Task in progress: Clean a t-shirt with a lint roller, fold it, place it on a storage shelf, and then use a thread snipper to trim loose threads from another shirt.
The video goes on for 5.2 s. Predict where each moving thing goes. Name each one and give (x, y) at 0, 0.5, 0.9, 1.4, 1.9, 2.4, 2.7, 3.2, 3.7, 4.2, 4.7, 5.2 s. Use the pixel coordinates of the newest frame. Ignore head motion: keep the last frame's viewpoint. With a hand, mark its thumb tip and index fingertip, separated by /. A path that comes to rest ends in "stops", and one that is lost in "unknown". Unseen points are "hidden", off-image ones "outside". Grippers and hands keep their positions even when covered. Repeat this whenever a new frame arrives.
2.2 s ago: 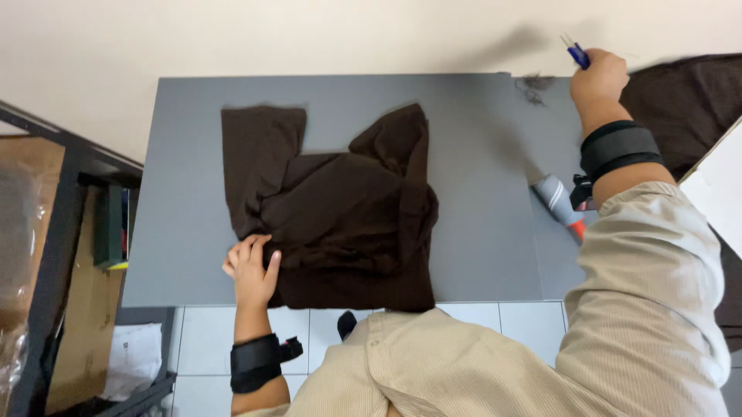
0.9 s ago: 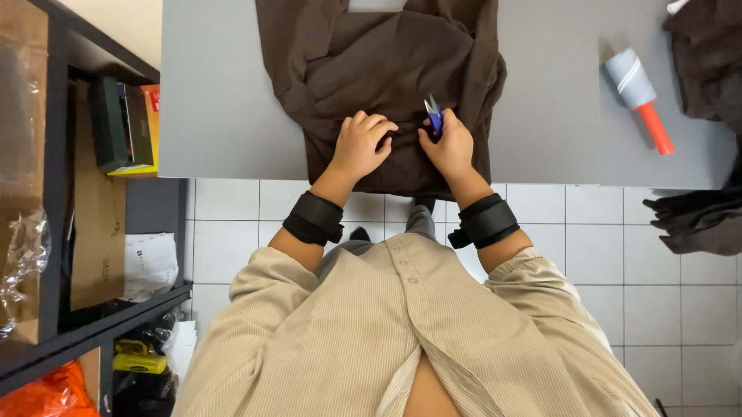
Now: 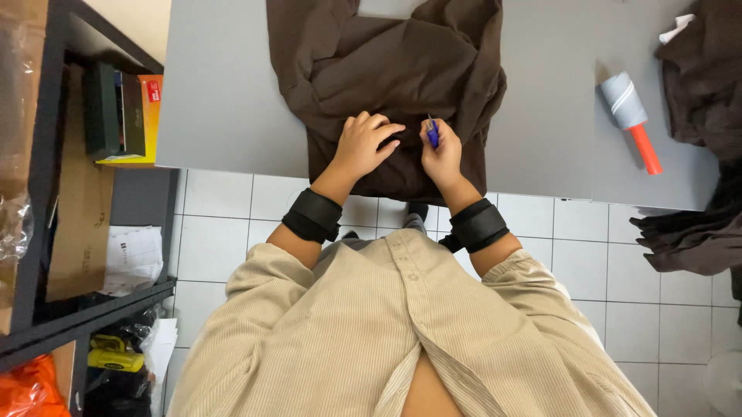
blue thread snipper: (432, 133) (424, 130) (444, 132) (436, 155) (426, 133) (406, 150) (405, 152) (412, 153) (414, 140) (446, 128) outside outside
left hand: (397, 143)/(402, 128) (394, 141)/(390, 138) (394, 139)/(389, 138) (398, 147)/(394, 143) (384, 123)/(383, 122) (383, 125)/(383, 126) (383, 125)/(382, 126) (383, 127)/(383, 126) (396, 148)/(397, 143) (402, 159)/(386, 150) (405, 144)/(395, 125) (404, 155)/(396, 123)
right hand: (422, 130)/(424, 127) (410, 134)/(421, 130) (426, 125)/(437, 136) (417, 138)/(429, 148) (415, 136)/(434, 126) (401, 158)/(406, 137) (401, 158)/(405, 142) (403, 156)/(409, 140) (399, 142)/(399, 140) (433, 137)/(432, 140) outside outside

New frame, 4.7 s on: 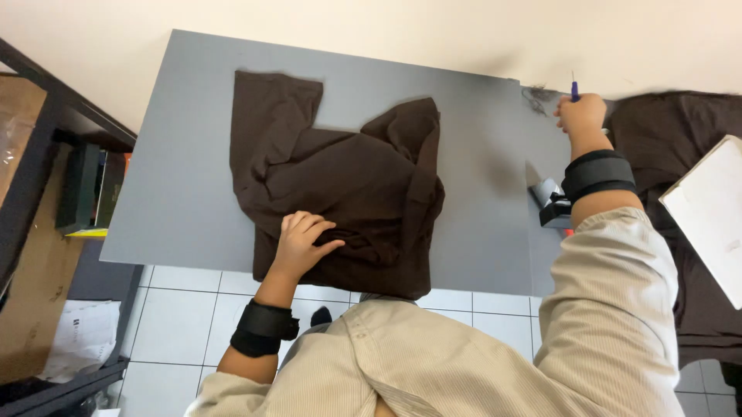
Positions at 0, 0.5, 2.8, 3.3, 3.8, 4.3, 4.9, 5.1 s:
dark brown t-shirt: (341, 197) (340, 188) hidden hidden (342, 141) (327, 154) (348, 170) (354, 168)
blue thread snipper: (574, 89) (548, 75) hidden hidden (429, 117) (410, 255) (421, 297) (448, 297)
right hand: (562, 99)/(559, 102) (557, 87)/(554, 54) unknown

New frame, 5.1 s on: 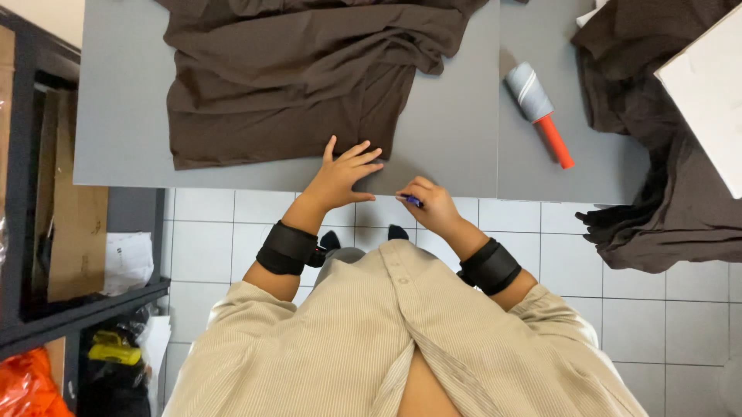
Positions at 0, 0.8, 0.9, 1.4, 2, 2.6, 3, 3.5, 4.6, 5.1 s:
dark brown t-shirt: (301, 70) (313, 87) (317, 87) (323, 71) (319, 60) (300, 74) (292, 79) (287, 71) (289, 80) (279, 80)
blue thread snipper: (410, 200) (434, 155) (434, 154) (435, 157) (427, 156) (324, 141) (319, 146) (320, 144) (318, 154) (313, 153)
left hand: (372, 204)/(381, 168) (360, 175)/(355, 164) (375, 176)/(361, 164) (372, 164)/(371, 160) (297, 145)/(301, 146) (291, 144)/(289, 145) (307, 160)/(303, 132) (297, 152)/(295, 148) (292, 144)/(290, 141) (288, 144)/(286, 144)
right hand: (399, 201)/(400, 195) (420, 168)/(418, 164) (421, 167)/(419, 162) (421, 169)/(419, 163) (414, 161)/(415, 158) (315, 146)/(317, 135) (307, 155)/(308, 138) (310, 148)/(309, 136) (312, 161)/(312, 144) (308, 161)/(309, 144)

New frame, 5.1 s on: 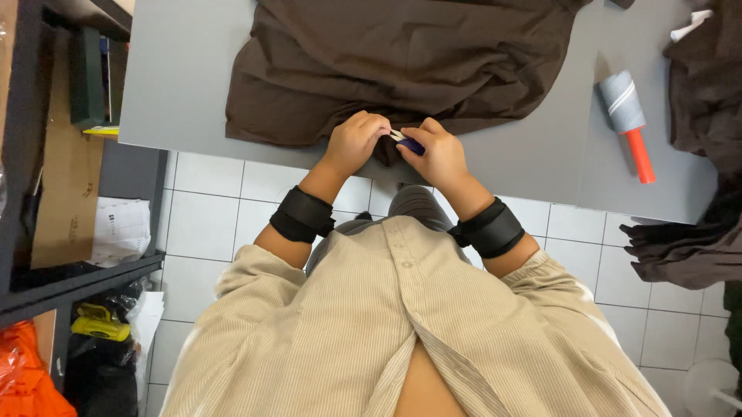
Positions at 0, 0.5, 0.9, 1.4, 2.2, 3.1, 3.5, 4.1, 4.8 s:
dark brown t-shirt: (394, 58) (394, 60) (395, 60) (395, 64) (396, 67) (397, 66) (395, 59) (399, 56) (400, 20)
blue thread snipper: (407, 141) (404, 143) (404, 142) (403, 143) (425, 143) (422, 140) (435, 144) (424, 151) (458, 133)
left hand: (388, 129)/(385, 128) (388, 130)/(385, 130) (387, 131)/(387, 132) (384, 131)/(386, 132) (379, 128)/(382, 128) (381, 125)/(380, 124) (373, 121)/(374, 118) (386, 138)/(388, 137) (426, 144)/(443, 145)
right hand: (400, 149)/(405, 132) (401, 150)/(404, 134) (404, 150)/(403, 136) (403, 152)/(404, 138) (417, 149)/(424, 133) (414, 144)/(422, 129) (424, 149)/(433, 134) (404, 156)/(402, 135) (440, 143)/(431, 133)

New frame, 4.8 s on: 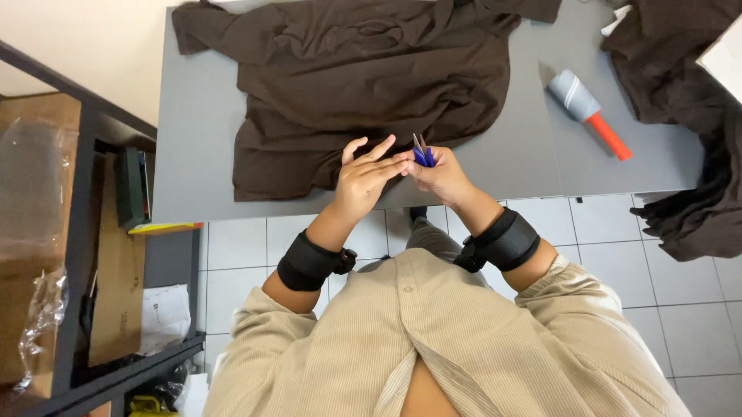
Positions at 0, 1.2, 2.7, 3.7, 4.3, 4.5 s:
dark brown t-shirt: (365, 83) (365, 83) (365, 83) (357, 98) stops
blue thread snipper: (422, 153) outside outside (396, 183) (379, 179) (380, 179)
left hand: (391, 166)/(404, 163) (390, 153)/(366, 126) (375, 148)/(351, 132) (362, 200)/(356, 176) (367, 184)/(361, 175) (362, 180)/(360, 174)
right hand: (408, 164)/(399, 159) outside outside (398, 187)/(380, 173) (374, 181)/(371, 168) (377, 181)/(370, 168)

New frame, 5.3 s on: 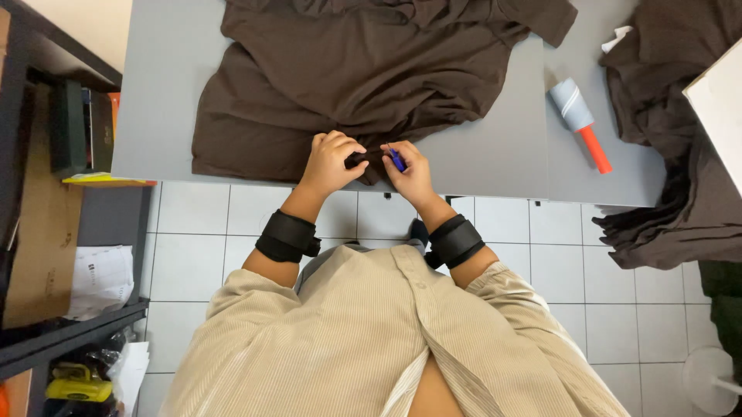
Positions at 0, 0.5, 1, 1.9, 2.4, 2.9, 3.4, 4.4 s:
blue thread snipper: (395, 159) (397, 160) (393, 161) (394, 162) (373, 159) (366, 158) (373, 154) (378, 156)
left hand: (365, 164)/(360, 153) (360, 154)/(356, 148) (356, 155)/(354, 151) (350, 145)/(348, 145) (348, 145)/(345, 145) (347, 146)/(345, 146) (345, 144)/(342, 144) (355, 157)/(352, 144)
right hand: (384, 157)/(385, 147) (386, 159)/(384, 148) (383, 160)/(383, 150) (385, 164)/(387, 148) (367, 166)/(374, 151) (362, 163)/(368, 154) (364, 159)/(373, 148) (361, 162)/(365, 155)

